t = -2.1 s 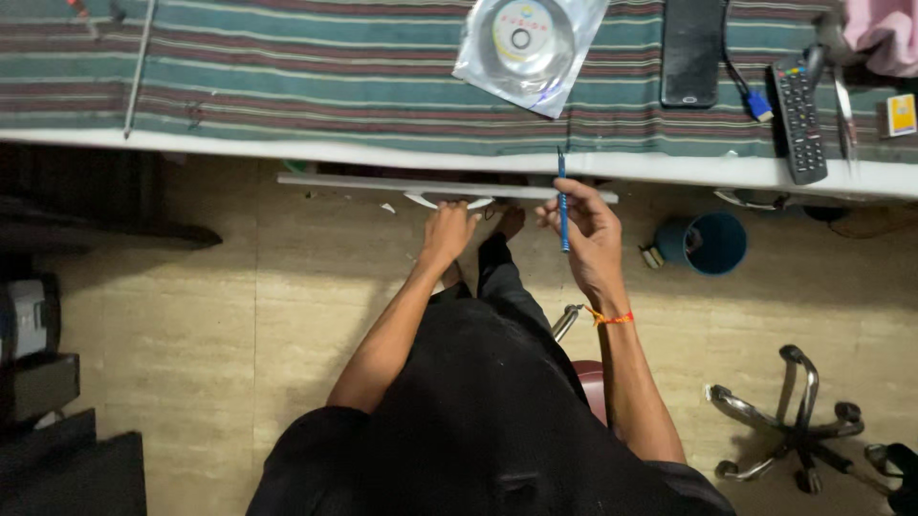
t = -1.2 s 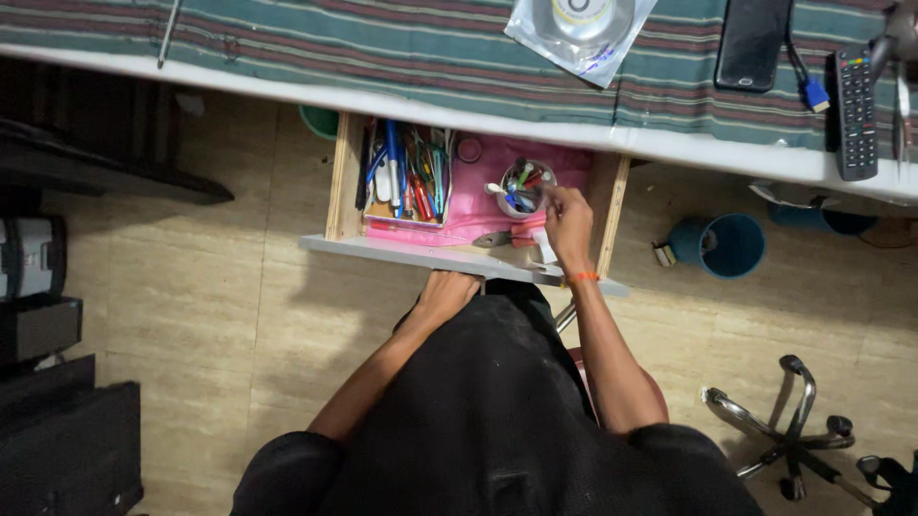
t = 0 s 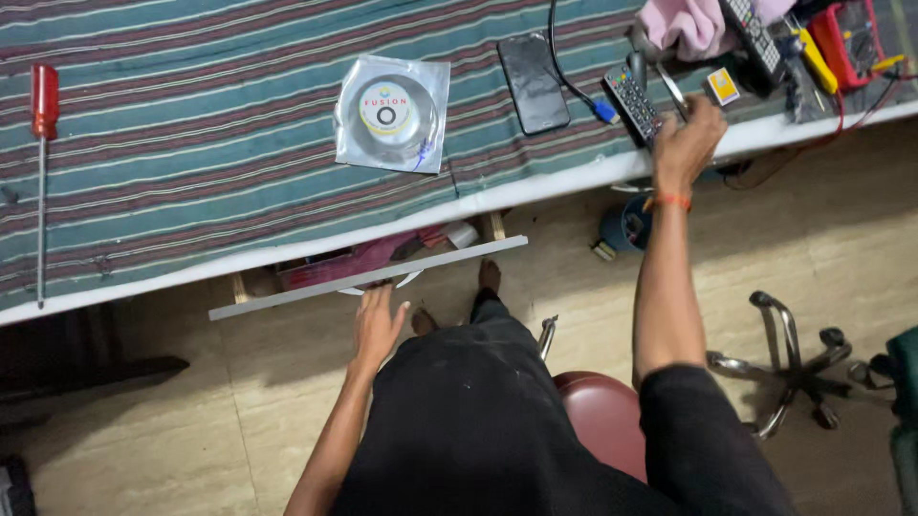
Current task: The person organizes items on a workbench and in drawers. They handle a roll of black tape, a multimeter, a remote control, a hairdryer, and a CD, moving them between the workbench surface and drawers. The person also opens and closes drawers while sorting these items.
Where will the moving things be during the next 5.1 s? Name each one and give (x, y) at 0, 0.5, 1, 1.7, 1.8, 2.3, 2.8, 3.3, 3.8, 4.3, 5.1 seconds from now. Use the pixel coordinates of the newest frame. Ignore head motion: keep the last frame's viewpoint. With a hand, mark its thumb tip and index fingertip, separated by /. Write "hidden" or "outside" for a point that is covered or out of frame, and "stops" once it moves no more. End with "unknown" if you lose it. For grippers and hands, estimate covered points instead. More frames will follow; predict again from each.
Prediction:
wooden drawer with grey front: (369, 269) (375, 277) (386, 300) (369, 280) (369, 271) (406, 231) hidden hidden hidden hidden hidden
metal tweezers: (673, 92) (677, 134) (431, 245) hidden hidden hidden hidden hidden hidden hidden hidden
short black remote control: (631, 105) (631, 105) (631, 105) (636, 98) (640, 92) (619, 73) stops
long black remote control: (752, 34) (752, 34) (752, 34) (752, 34) (752, 34) (752, 34) (764, 14) (527, 147) (522, 129) (489, 109) (486, 115)
black battery cover: (637, 67) (637, 67) (637, 67) (637, 67) (637, 67) (637, 67) (637, 67) (637, 67) (623, 62) (548, 136) (535, 131)
left hand: (404, 302)/(390, 282) (407, 301)/(398, 303) (416, 356)/(411, 346) (404, 307)/(398, 302) (416, 292)/(409, 289) (516, 214)/(513, 209) (535, 182)/(535, 180) (531, 146)/(536, 140) (508, 125)/(531, 126) (500, 122)/(503, 111) (509, 134)/(484, 107)
right hand: (670, 110)/(682, 88) (648, 143)/(666, 132) (446, 257)/(442, 243) (640, 140)/(657, 112) (650, 130)/(652, 114) (648, 96)/(653, 82) (765, 34)/(746, 30) (594, 126)/(587, 122) (618, 85)/(633, 47) (566, 134)/(574, 125) (558, 142)/(559, 135)

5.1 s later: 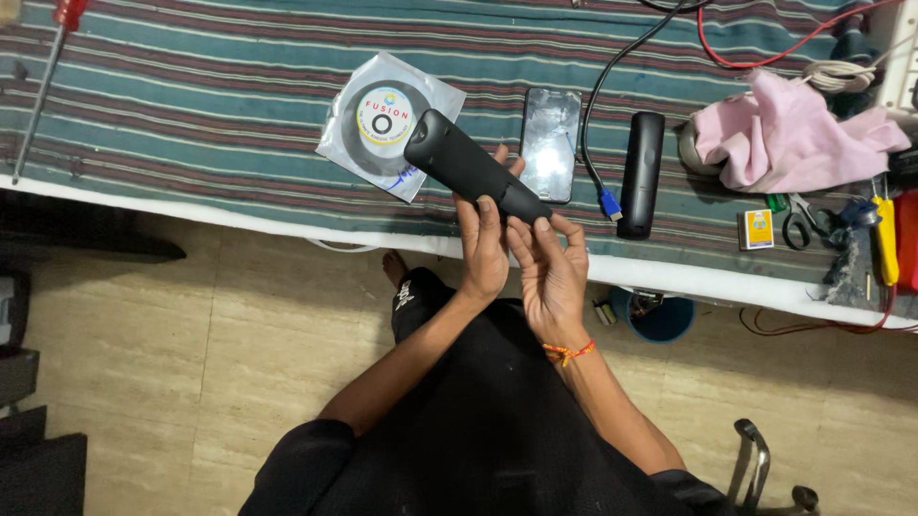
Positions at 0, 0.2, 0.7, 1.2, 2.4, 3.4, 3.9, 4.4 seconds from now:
long black remote control: (475, 169) (472, 174) (479, 173) (679, 176) (665, 177) stops
pink cloth: (793, 136) (793, 136) (793, 136) (793, 136) (759, 37) (638, 7) stops
green-handled screwdriver: (776, 202) (776, 202) (776, 202) (776, 202) (776, 202) (768, 160) (524, 248) (401, 275)
black-handled scissors: (806, 222) (806, 222) (806, 222) (806, 222) (806, 222) (806, 222) (806, 222) (787, 251)
left hand: (481, 204)/(477, 159) (480, 206)/(476, 161) (480, 197)/(488, 168) (519, 241)/(534, 228) (475, 237)/(493, 243) (472, 240)/(488, 247) (502, 193)/(518, 204) (393, 279)/(387, 266)
right hand: (543, 225)/(550, 217) (538, 228)/(548, 223) (519, 237)/(542, 206) (648, 211)/(680, 192) (859, 42)/(874, 47) (753, 185)/(774, 179) (746, 205)/(779, 190) (769, 248)/(791, 246)

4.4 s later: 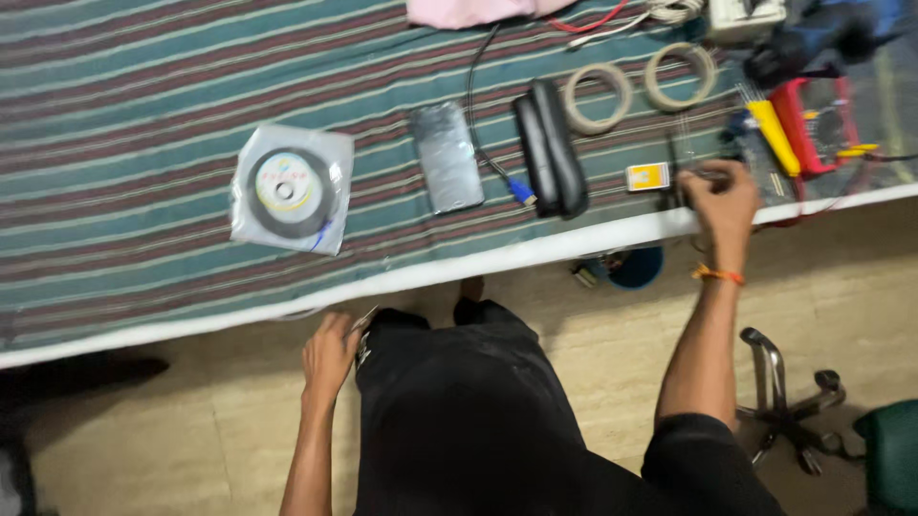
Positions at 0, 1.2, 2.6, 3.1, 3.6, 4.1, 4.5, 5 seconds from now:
wooden drawer with grey front: (304, 314) (293, 368) stops
green-handled screwdriver: (359, 321) (237, 448) (333, 367) (317, 369) hidden hidden hidden hidden
black-handled scissors: (699, 172) (362, 326) hidden hidden hidden hidden hidden hidden
beige tape roll: (680, 76) (680, 76) (680, 76) (651, 73) (603, 89) stops
red multimeter with yellow probes: (819, 123) (819, 123) (819, 123) (819, 123) (819, 123) (810, 122) (633, 218) (368, 313)
left hand: (360, 323)/(351, 313) (268, 392)/(282, 386) (341, 353)/(340, 354) (328, 356)/(327, 352) (324, 361)/(327, 361) (321, 368)/(318, 362) (368, 329)/(367, 310) (329, 278)/(367, 242)
right hand: (685, 173)/(703, 165) (372, 330)/(392, 319) (630, 192)/(634, 187) (639, 100)/(641, 86) (611, 129)/(629, 103) (779, 144)/(849, 114) (610, 249)/(676, 208) (391, 329)/(387, 310)

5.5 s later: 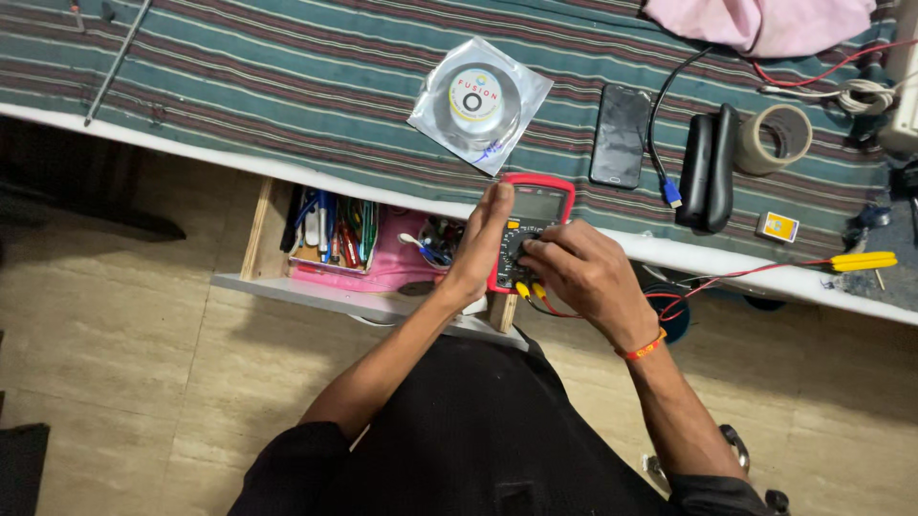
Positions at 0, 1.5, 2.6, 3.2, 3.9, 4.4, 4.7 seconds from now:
wooden drawer with grey front: (376, 262) (376, 262) (376, 262) (376, 262) (380, 278) (373, 286) (369, 290)
red multimeter with yellow probes: (529, 234) (565, 288) (489, 202) (425, 176) (366, 254) (351, 208) (391, 245)
left hand: (503, 191)/(521, 182) (545, 237)/(562, 210) (490, 212)/(485, 169) (378, 205)/(392, 194) (379, 330)/(372, 336) (365, 352)/(357, 353) (367, 361)/(360, 365)
right hand: (527, 263)/(530, 246) (564, 208)/(574, 194) (550, 184)/(551, 174) (425, 185)/(456, 136) (363, 248)/(371, 234) (354, 204)/(361, 198) (389, 246)/(415, 237)

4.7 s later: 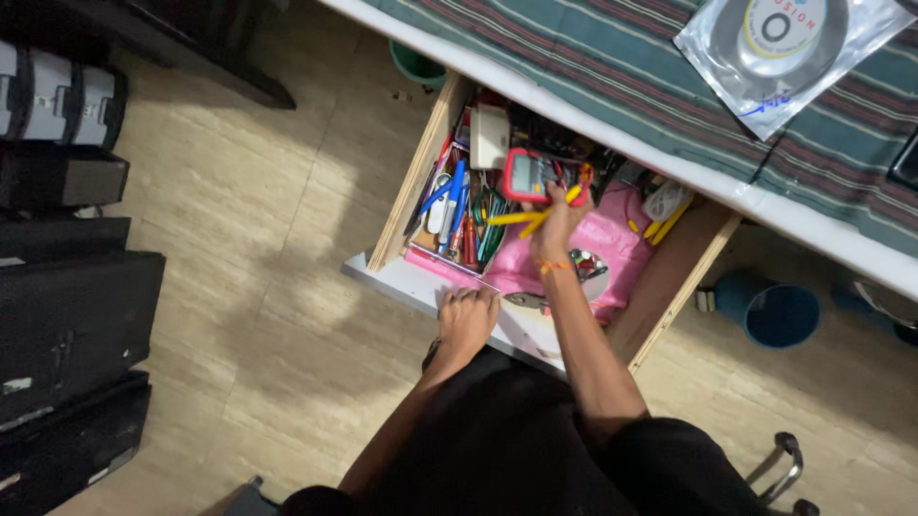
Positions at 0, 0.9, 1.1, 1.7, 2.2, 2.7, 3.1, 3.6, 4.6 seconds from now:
red multimeter with yellow probes: (545, 178) (617, 232) (562, 184) (526, 103) (526, 115) (530, 122) stops
small white box: (489, 136) (482, 133) (484, 127) (498, 114) stops
long red-handled screwdriver: outside outside outside outside outside outside (470, 186) (476, 273) (488, 269)
small orange screwdriver: outside outside outside outside outside outside hidden hidden (406, 39)
left hand: (498, 297)/(488, 298) (483, 146)/(469, 135) (479, 141)/(460, 132) (469, 286)/(461, 280) (494, 296)/(482, 279) (454, 260)/(453, 248) (402, 199)/(411, 192) (394, 185)/(402, 184) (398, 62)/(396, 63)
right hand: (554, 183)/(581, 178) (627, 234)/(614, 220) (582, 188)/(584, 177) (508, 75)/(564, 97) (475, 121)/(509, 108) outside (528, 230)/(532, 228) (511, 295)/(511, 279) (418, 172)/(432, 158)

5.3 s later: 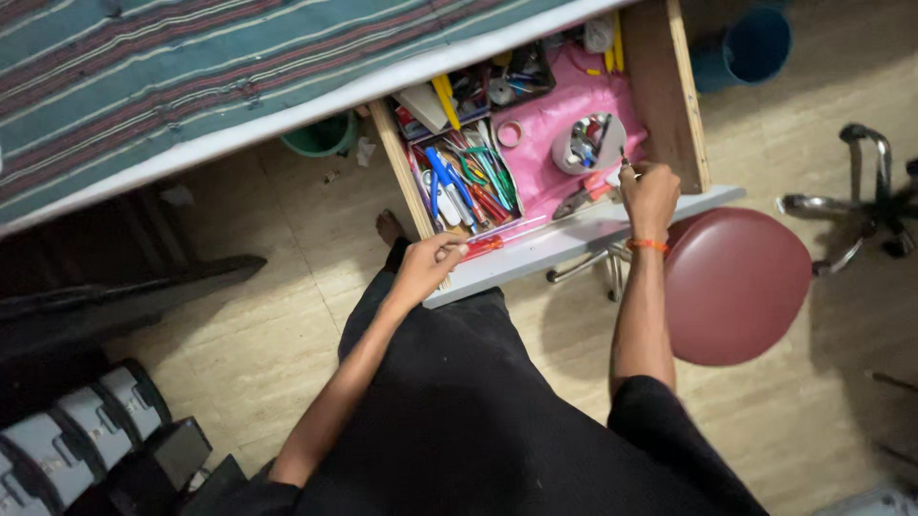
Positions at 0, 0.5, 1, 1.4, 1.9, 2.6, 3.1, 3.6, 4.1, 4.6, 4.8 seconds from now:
wide paint brush: hidden hidden outside (430, 96) (658, 112) (620, 116) (620, 100) stops
small pink tape ring: (509, 135) (509, 135) (509, 135) (509, 135) (509, 135) (509, 135) (509, 135) (513, 57) hidden hidden hidden
left hand: (463, 251)/(463, 240) (185, 77)/(180, 76) outside (408, 156)/(417, 164) (483, 284)/(482, 270) (483, 289)/(477, 267) (484, 292)/(479, 265) (482, 289)/(476, 265) (483, 290)/(474, 264) (448, 214)/(434, 192) (242, 114)/(231, 106)
right hand: (623, 158)/(631, 156) (509, 178)/(509, 187) (400, 205)/(402, 195) (384, 218)/(393, 196) (648, 183)/(661, 175) (588, 198)/(606, 180) (508, 154)/(508, 136) (503, 74)/(513, 65) (476, 233)/(472, 221) (490, 206)/(485, 188) (464, 237)/(468, 226)

